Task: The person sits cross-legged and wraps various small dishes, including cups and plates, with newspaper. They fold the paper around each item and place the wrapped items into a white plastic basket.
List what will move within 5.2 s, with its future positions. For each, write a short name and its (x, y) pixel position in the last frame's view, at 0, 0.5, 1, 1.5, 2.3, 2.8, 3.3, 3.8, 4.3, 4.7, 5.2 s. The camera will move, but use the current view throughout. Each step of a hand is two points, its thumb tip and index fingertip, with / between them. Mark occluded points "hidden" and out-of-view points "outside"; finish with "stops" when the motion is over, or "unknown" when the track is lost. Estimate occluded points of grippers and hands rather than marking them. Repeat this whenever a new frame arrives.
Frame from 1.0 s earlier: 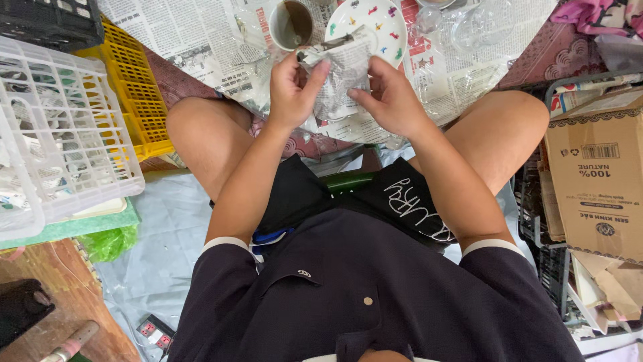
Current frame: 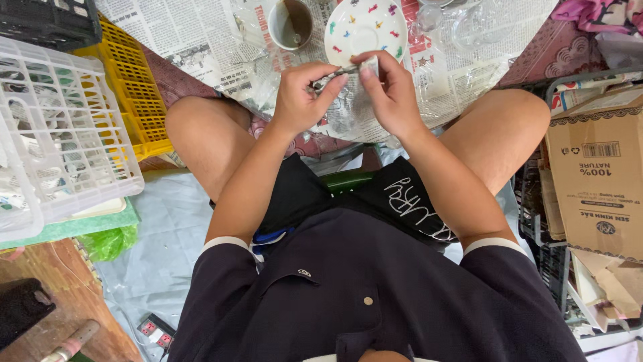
small piece of newspaper: (347, 80) (355, 77) (358, 81) (348, 78) (346, 93) (347, 94) (348, 93) (349, 95) (355, 105) (356, 82) (351, 84)
left hand: (343, 78)/(340, 72) (341, 72)/(339, 74) (345, 79)/(344, 72) (337, 76)/(335, 56) (312, 82)/(329, 84) (315, 89)/(329, 90) (337, 83)/(339, 76) (344, 87)/(340, 81) (346, 95)/(342, 96) (342, 84)/(340, 85) (330, 88)/(338, 79)
right hand: (364, 73)/(361, 66) (378, 59)/(372, 58) (379, 62)/(378, 57) (370, 71)/(374, 67) (378, 78)/(372, 78) (366, 80)/(379, 67) (360, 84)/(372, 67) (359, 78)/(359, 72) (369, 71)/(365, 72) (359, 80)/(364, 58) (365, 85)/(358, 70)

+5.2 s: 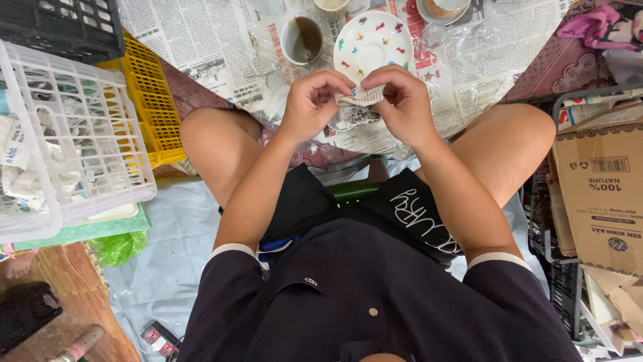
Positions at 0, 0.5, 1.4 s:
left hand: (339, 102)/(347, 93) (333, 102)/(341, 108) (346, 103)/(349, 99)

